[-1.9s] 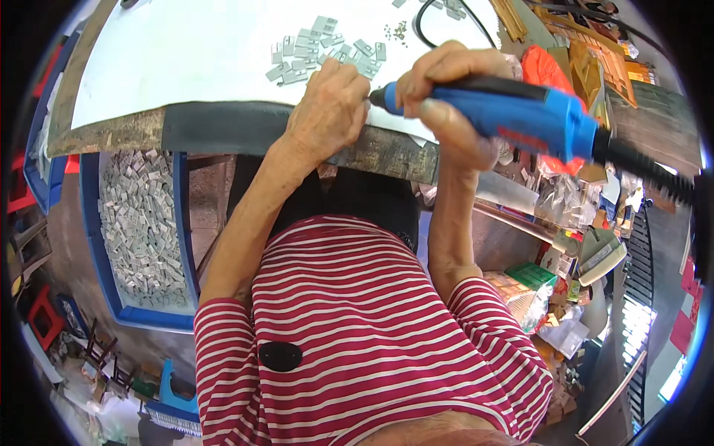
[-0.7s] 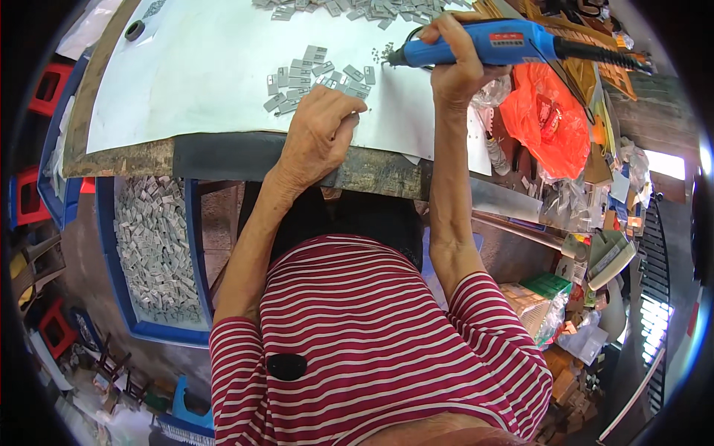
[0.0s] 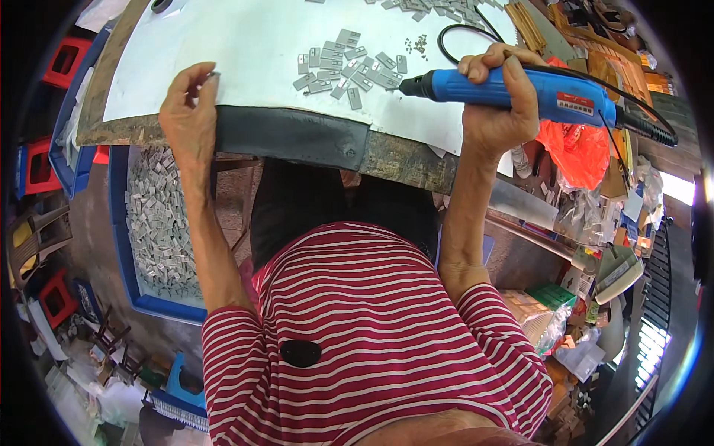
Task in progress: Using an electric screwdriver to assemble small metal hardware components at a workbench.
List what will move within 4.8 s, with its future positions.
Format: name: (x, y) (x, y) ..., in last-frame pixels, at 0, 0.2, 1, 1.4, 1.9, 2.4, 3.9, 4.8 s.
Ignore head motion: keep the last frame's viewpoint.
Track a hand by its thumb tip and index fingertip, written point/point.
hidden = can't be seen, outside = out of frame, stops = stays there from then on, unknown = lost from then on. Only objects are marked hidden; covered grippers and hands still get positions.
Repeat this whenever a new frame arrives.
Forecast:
blue electric screwdriver: (515, 94) (515, 97) (511, 111) (509, 113) (516, 114) (519, 118) (529, 134) (517, 95)
small grey metal plate: (355, 98) (355, 98) hidden hidden hidden hidden hidden (384, 110)
left hand: (211, 81)/(208, 69) (160, 135)/(153, 123) (382, 111)/(368, 97) (379, 109)/(369, 103) (376, 106)/(376, 101) (377, 111)/(382, 105) (366, 104)/(349, 98) (375, 111)/(378, 104)
right hand: (511, 68)/(512, 50) (510, 74)/(512, 56) (536, 105)/(534, 74) (533, 105)/(531, 74) (552, 111)/(545, 77) (562, 119)/(554, 76) (544, 126)/(544, 96) (497, 73)/(496, 52)

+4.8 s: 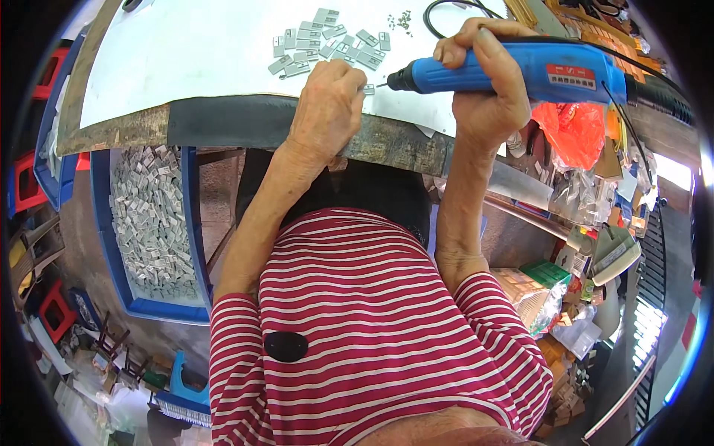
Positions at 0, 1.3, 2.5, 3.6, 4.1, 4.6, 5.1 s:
blue electric screwdriver: (513, 69) (477, 42) (547, 87) (525, 64) (530, 87) (525, 87) (521, 88)
left hand: (358, 91)/(360, 84) (360, 89)/(362, 81) (362, 98)/(365, 87) (144, 152)/(139, 142) (388, 83)/(377, 66) (382, 79)/(374, 70) (379, 80)/(374, 71)
right hand: (490, 45)/(490, 24) (395, 25)/(421, 8) (536, 62)/(547, 48) (525, 38)/(530, 35) (556, 72)/(550, 56) unknown

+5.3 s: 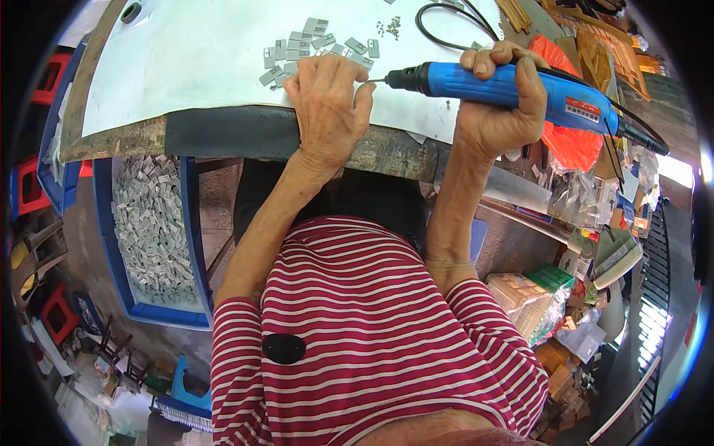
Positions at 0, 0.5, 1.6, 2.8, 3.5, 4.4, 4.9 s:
blue electric screwdriver: hidden hidden (518, 97) (474, 59) (457, 51) (455, 54) (519, 84)
small grey metal plate: hidden hidden (364, 81) (356, 96) stops
left hand: (367, 90)/(363, 79) (368, 92)/(365, 82) (353, 87)/(363, 70) (350, 95)/(351, 90) stops

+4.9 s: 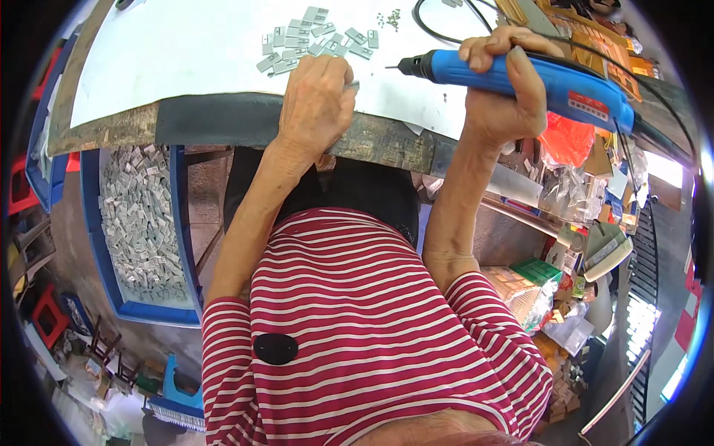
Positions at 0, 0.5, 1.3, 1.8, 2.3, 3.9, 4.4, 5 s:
blue electric screwdriver: (522, 80) (518, 56) (500, 36) (514, 68) (506, 71) (509, 79) (507, 79) (491, 52)
small grey metal plate: (354, 87) (280, 88) (109, 205) hidden hidden hidden hidden hidden
small grey metal plate: hidden (313, 67) (313, 67) hidden hidden (338, 75) (344, 75) (353, 82)
left hand: (348, 89)/(346, 82) (275, 95)/(270, 84) (116, 211)/(108, 207) (340, 82)/(343, 61) (357, 78)/(353, 71) (335, 75)/(339, 60) (335, 76)/(341, 63) (346, 84)/(347, 75)
right hand: (518, 68)/(519, 40) (500, 27)/(509, 19) (483, 8)/(493, 4) (521, 42)/(525, 29) (518, 48)/(521, 32) (516, 53)/(521, 39) (513, 53)/(517, 38) (462, 18)/(461, 6)

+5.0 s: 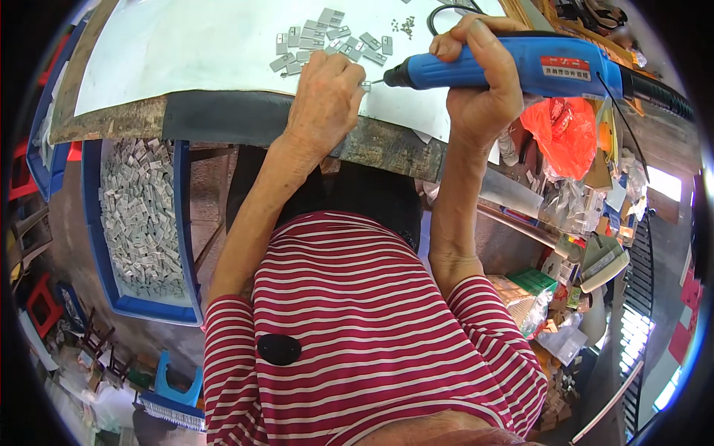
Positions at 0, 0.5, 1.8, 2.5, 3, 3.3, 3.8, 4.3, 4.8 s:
blue electric screwdriver: (508, 67) (491, 49) (490, 61) (505, 78) (512, 81) stops
right hand: (482, 32)/(481, 20) (433, 33)/(446, 16) (454, 32)/(460, 16) (512, 50)/(513, 35) (543, 59)/(534, 39) (570, 76)/(559, 51) unknown

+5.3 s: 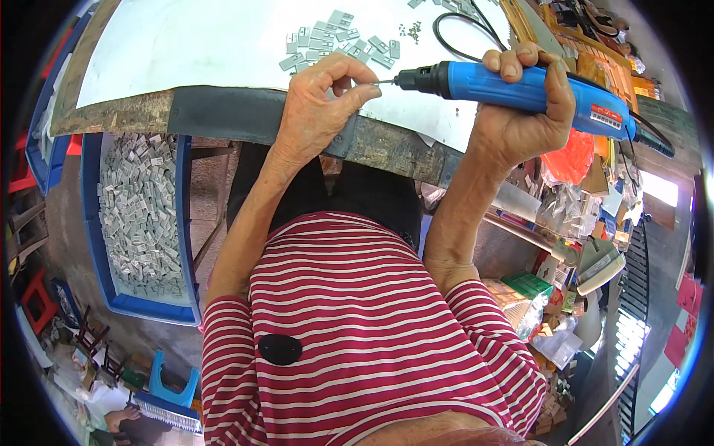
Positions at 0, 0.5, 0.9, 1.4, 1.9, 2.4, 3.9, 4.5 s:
blue electric screwdriver: (520, 89) (521, 88) (522, 88) (514, 86) (520, 88) hidden (491, 50) (481, 42)
left hand: (375, 94)/(372, 86) (366, 83)/(368, 73) (365, 83)/(367, 74) (352, 70)/(358, 67) (359, 79)/(363, 70) (366, 84)/(370, 73) (366, 89)/(366, 84) (365, 88)/(367, 83)

